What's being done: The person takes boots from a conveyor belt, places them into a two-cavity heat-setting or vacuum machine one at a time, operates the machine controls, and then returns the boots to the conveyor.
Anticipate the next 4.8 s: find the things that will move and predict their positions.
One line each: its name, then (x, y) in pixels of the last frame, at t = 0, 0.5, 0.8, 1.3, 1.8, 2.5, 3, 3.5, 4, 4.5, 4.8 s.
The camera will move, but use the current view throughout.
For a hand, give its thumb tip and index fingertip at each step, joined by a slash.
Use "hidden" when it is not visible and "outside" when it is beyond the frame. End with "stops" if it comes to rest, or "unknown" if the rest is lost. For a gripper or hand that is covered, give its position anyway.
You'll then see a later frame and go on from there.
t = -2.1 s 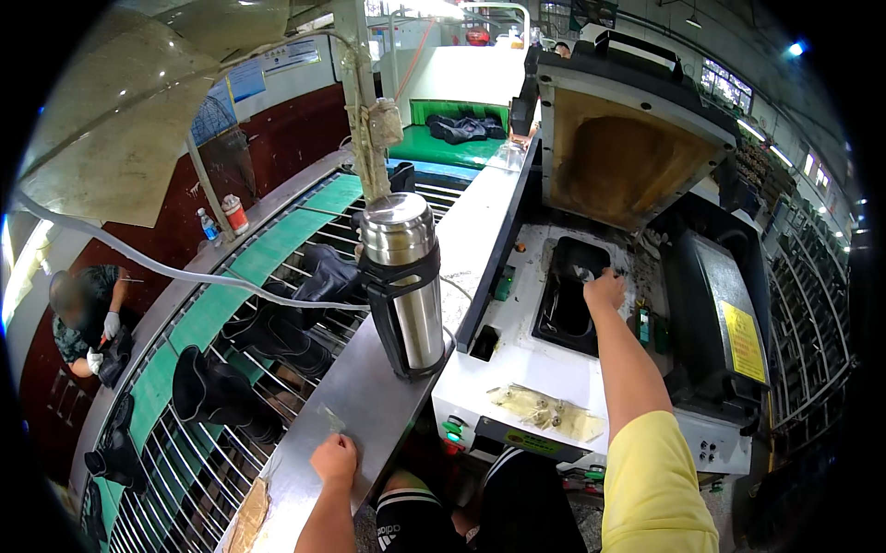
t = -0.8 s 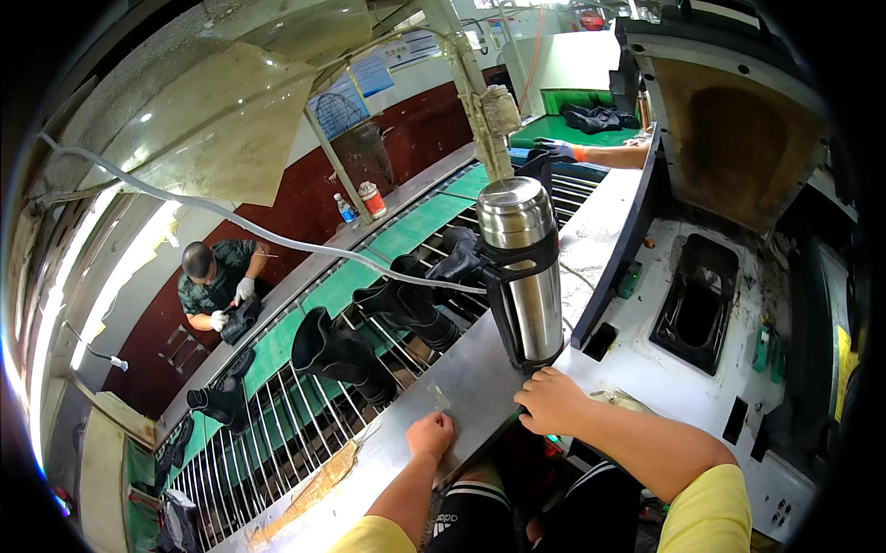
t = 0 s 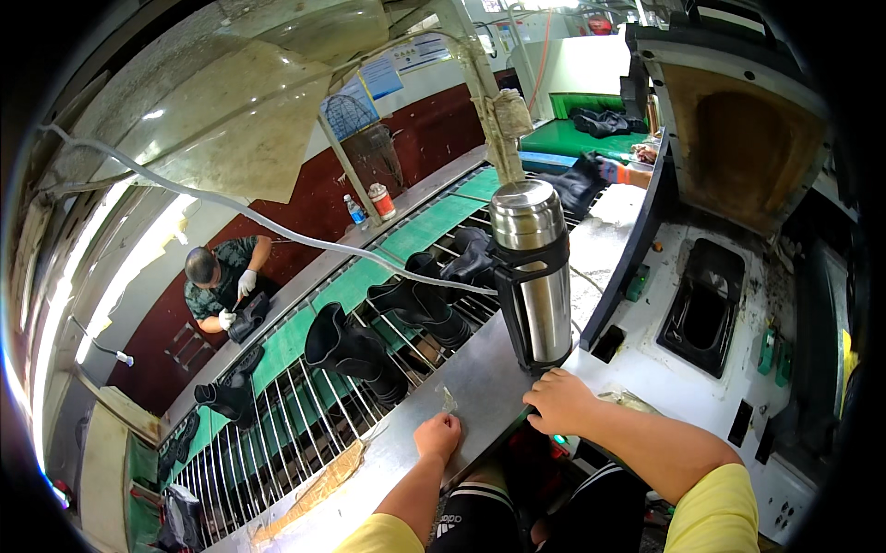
left hand: (452, 417)/(449, 425) (414, 350)/(414, 350) (374, 269)/(384, 264) (383, 267)/(389, 268) (384, 268)/(387, 268) (390, 255)/(391, 260) (389, 253)/(386, 255) (386, 254)/(385, 255) (381, 267)/(388, 268) (419, 423)/(426, 437) (425, 440)/(423, 447)
right hand: (532, 418)/(533, 402) (528, 411)/(533, 400) (528, 409)/(533, 399) (528, 409)/(533, 400) (527, 409)/(532, 400) (527, 410)/(532, 400) (527, 410)/(532, 401) (526, 410)/(531, 401) (527, 410)/(531, 401) (524, 405)/(522, 391) (630, 439)/(626, 420)

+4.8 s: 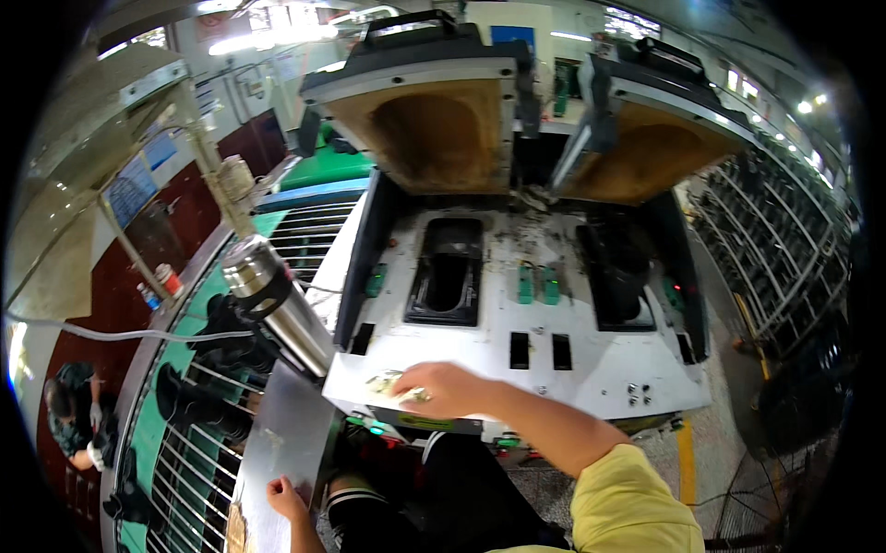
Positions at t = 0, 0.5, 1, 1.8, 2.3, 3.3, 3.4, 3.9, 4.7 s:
black leather boot: (619, 265) (621, 266) (626, 275) (678, 363) (414, 475) (172, 456) (175, 454) (180, 444) (179, 439)
left hand: (280, 478)/(283, 484) (289, 477)/(288, 483) (294, 481)/(293, 486) (303, 473)/(302, 478) (419, 516)/(431, 476) (209, 464)/(197, 467) (209, 463)/(198, 468) (221, 460)/(203, 464) (252, 508)/(241, 508)
right hand: (407, 405)/(398, 392) (602, 241)/(628, 202) (608, 262)/(627, 214) (725, 360)/(785, 311) (513, 450)/(515, 389) (352, 414)/(338, 405) (352, 416)/(338, 407) (352, 418)/(338, 408) (363, 415)/(351, 406)

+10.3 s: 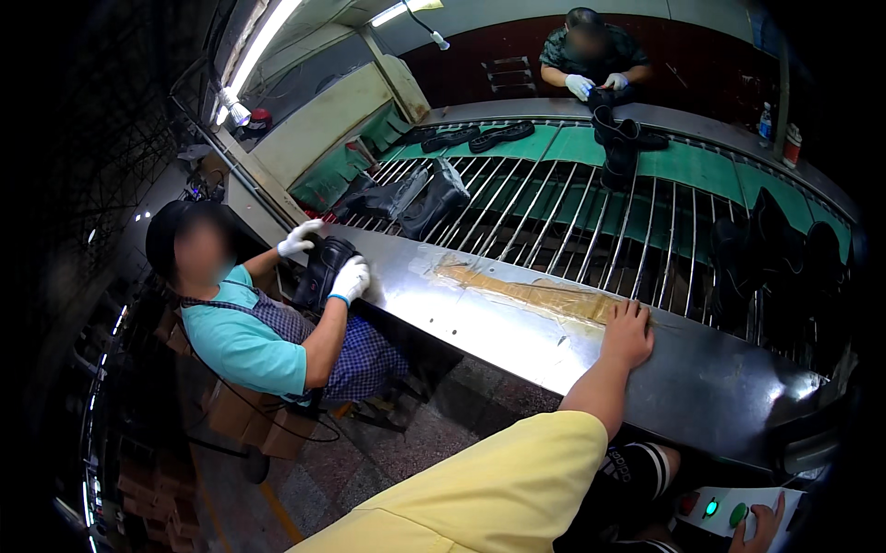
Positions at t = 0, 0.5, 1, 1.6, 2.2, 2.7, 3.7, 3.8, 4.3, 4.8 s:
black leather boot: (321, 271) (321, 271) (321, 271) (321, 271) (321, 271) (321, 271) (321, 271) (321, 271) (626, 209) outside
left hand: (649, 331)/(644, 309) (647, 329)/(642, 308) (643, 327)/(639, 307) (640, 327)/(636, 306) (637, 324)/(633, 304) (634, 323)/(630, 304) (550, 220)/(561, 194) (552, 223)/(564, 195) (591, 242)/(618, 202) (550, 444)/(627, 449)

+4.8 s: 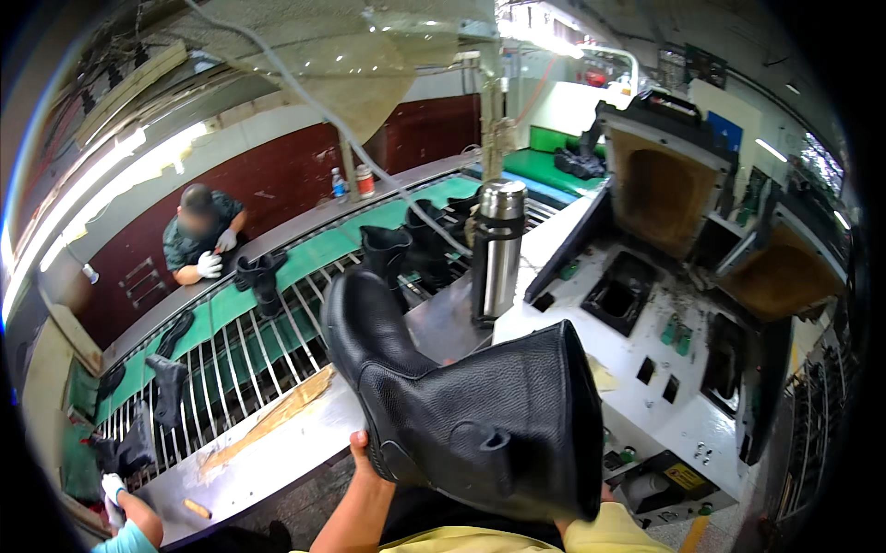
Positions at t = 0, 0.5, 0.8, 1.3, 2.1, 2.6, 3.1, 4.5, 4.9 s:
black leather boot: (457, 408) (479, 375) (534, 348) (625, 268) (651, 260) (648, 260) (652, 272) (649, 281) (646, 290)
left hand: (364, 434)/(399, 399) (481, 436)/(484, 415) (472, 382)/(479, 352) (574, 308)/(588, 297) (621, 300)/(635, 290) (623, 308)/(644, 306) (543, 442)/(533, 451) (547, 417)/(542, 428) (552, 418)/(546, 430)
right hand: (487, 384)/(459, 356) (568, 390)/(533, 365) (600, 356)/(595, 328) (631, 220)/(662, 214) (649, 214)/(682, 195) (642, 217)/(673, 196) (651, 232)/(670, 227) (644, 246)/(659, 249) (644, 257)/(654, 261)

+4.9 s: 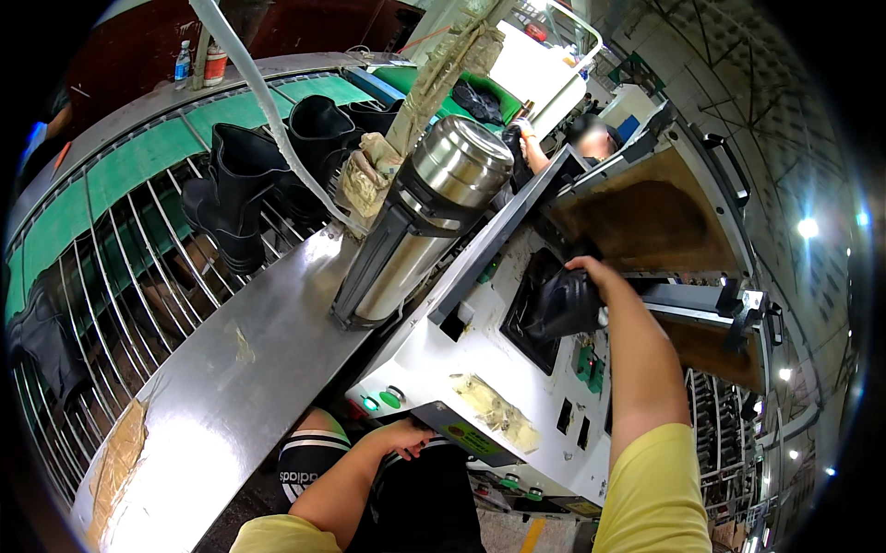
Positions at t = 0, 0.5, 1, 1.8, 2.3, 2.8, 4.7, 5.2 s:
black leather boot: (563, 303) (546, 299) (553, 305) (554, 299) (556, 300) (572, 306) hidden hidden
black leather boot: (47, 343) (47, 343) (47, 343) (47, 343) (47, 343) (47, 343) (257, 543) (376, 497)
left hand: (436, 435)/(426, 443) (427, 424)/(420, 424) (450, 424)/(454, 405) (455, 391)/(458, 374) (413, 445)/(389, 415) (402, 413)/(382, 386) (211, 542)/(165, 538) outside
right hand: (573, 266)/(579, 271) (549, 267)/(562, 273) (542, 295)/(559, 274) (539, 305)/(561, 276) (534, 298)/(551, 262) (493, 472)/(497, 470) (437, 524)/(439, 525) (373, 513)/(376, 473)

